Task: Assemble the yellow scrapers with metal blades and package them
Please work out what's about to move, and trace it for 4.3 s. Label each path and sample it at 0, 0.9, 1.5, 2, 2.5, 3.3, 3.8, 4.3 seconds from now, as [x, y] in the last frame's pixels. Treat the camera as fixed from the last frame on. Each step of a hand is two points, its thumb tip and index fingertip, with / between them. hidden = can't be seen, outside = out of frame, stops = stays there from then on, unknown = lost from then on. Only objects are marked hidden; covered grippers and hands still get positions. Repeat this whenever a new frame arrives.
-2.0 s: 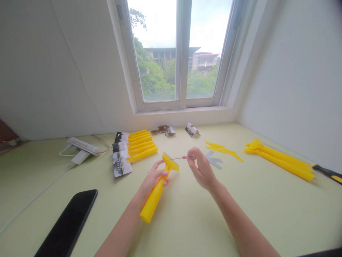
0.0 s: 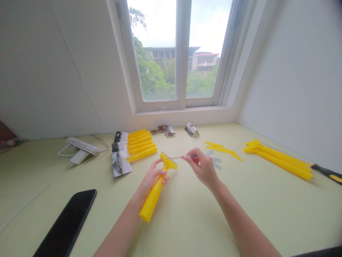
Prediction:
yellow scraper with blade: [155, 191] [155, 190] [155, 187] [156, 186] [156, 185] [150, 174] [149, 168] [161, 165]
small screwdriver: [182, 157] [183, 158] [189, 150] [186, 160] stops
cardboard packaging card: [191, 130] [191, 130] [191, 130] [191, 130] [190, 129] [193, 149] [178, 168] [174, 182]
left hand: [167, 172]/[164, 159] [167, 173]/[164, 159] [164, 168]/[159, 157] [163, 167]/[158, 155] [163, 167]/[161, 158] [151, 159]/[153, 151] [141, 156]/[145, 148] [153, 157]/[152, 150]
right hand: [186, 158]/[189, 159] [185, 159]/[187, 160] [193, 154]/[190, 152] [191, 160]/[189, 160] [196, 134]/[194, 133] [205, 147]/[200, 144] [191, 162]/[189, 165] [188, 168]/[185, 172]

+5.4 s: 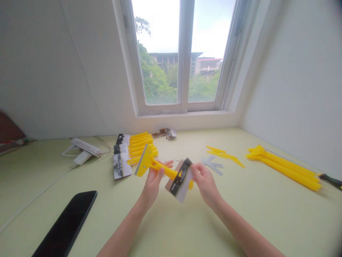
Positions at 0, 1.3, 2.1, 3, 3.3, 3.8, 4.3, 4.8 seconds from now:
yellow scraper with blade: [164, 169] [173, 170] [182, 170] [172, 155] [140, 159] [143, 164] stops
cardboard packaging card: [181, 180] [177, 179] [161, 167] [149, 164] [119, 165] [122, 162] [120, 171] [120, 171]
yellow scraper handle: [283, 171] [283, 171] [283, 171] [283, 171] [283, 171] [283, 171] [283, 171] [276, 166]
left hand: [164, 168]/[163, 164] [172, 179]/[172, 165] [153, 161]/[157, 159] [148, 166]/[150, 156] [114, 168]/[116, 159] [125, 171]/[127, 162] [133, 166]/[131, 160] [162, 176]/[170, 171]
right hand: [192, 165]/[192, 171] [190, 178]/[185, 158] [196, 172]/[191, 168] [204, 158]/[197, 153] [197, 164]/[191, 163] [196, 166]/[192, 166] [221, 156]/[216, 155] [275, 170]/[278, 171]

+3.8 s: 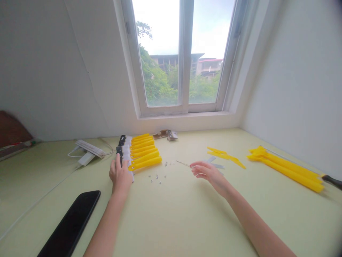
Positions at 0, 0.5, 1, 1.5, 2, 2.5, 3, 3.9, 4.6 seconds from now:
cardboard packaging card: [125, 163] [123, 171] stops
yellow scraper handle: [284, 173] [284, 173] [278, 167] [226, 156] [155, 187] [151, 193] [155, 196] [162, 201] [164, 205]
metal blade: [214, 169] [214, 169] [214, 169] [214, 169] [214, 169] [212, 166] [209, 163] [196, 163] [188, 162]
left hand: [127, 171]/[130, 163] [135, 167]/[133, 161] [163, 176]/[171, 172] [170, 179]/[175, 171] [152, 164]/[160, 163] [157, 165]/[163, 174] unknown
right hand: [196, 166]/[192, 166] [221, 157]/[216, 156] [276, 171]/[279, 172] [228, 163]/[229, 162] [174, 177]/[173, 181] [202, 159]/[200, 157] [212, 166]/[212, 166] [194, 156]/[193, 161] [184, 164]/[179, 160]

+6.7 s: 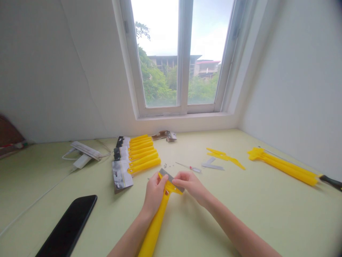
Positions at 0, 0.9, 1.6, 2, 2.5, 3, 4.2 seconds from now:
yellow scraper handle: [160, 213] [160, 211] [147, 205] [149, 207] [151, 208] [153, 208] [157, 211]
metal blade: [172, 180] [168, 175] [151, 166] [153, 168] [158, 170] [162, 171] [162, 172]
yellow plastic clamp plate: [238, 163] [238, 163] [238, 163] [238, 163] [232, 161] [229, 161] [171, 182]
left hand: [169, 174]/[169, 180] [168, 174]/[167, 175] [150, 167]/[148, 168] [151, 168]/[150, 168] [156, 169]/[155, 171] [160, 171]/[159, 172] [167, 177]/[170, 177]
right hand: [173, 181]/[177, 184] [179, 182]/[181, 185] [192, 165]/[188, 166] [208, 162]/[203, 160] [229, 162]/[230, 157] [233, 161]/[231, 159] [173, 180]/[170, 180]

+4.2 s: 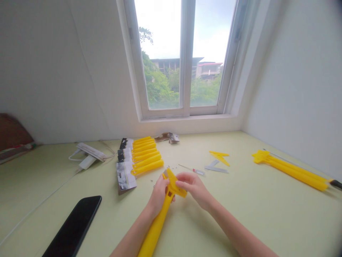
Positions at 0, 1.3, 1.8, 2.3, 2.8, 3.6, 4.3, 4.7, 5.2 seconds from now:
metal blade: [166, 173] [171, 172] [178, 181] [175, 178] [175, 180] [175, 182] [176, 182] [177, 183] [174, 180]
yellow plastic clamp plate: [176, 183] [175, 184] [177, 185] [177, 187] [176, 185] [190, 172] [207, 184] [207, 184] [201, 182]
right hand: [177, 182]/[174, 181] [176, 183]/[174, 179] [181, 180]/[178, 179] [178, 185]/[177, 179] [177, 189]/[177, 183] [193, 177]/[192, 174] [176, 184]/[178, 188] [178, 182]/[179, 187] [204, 180]/[205, 179]

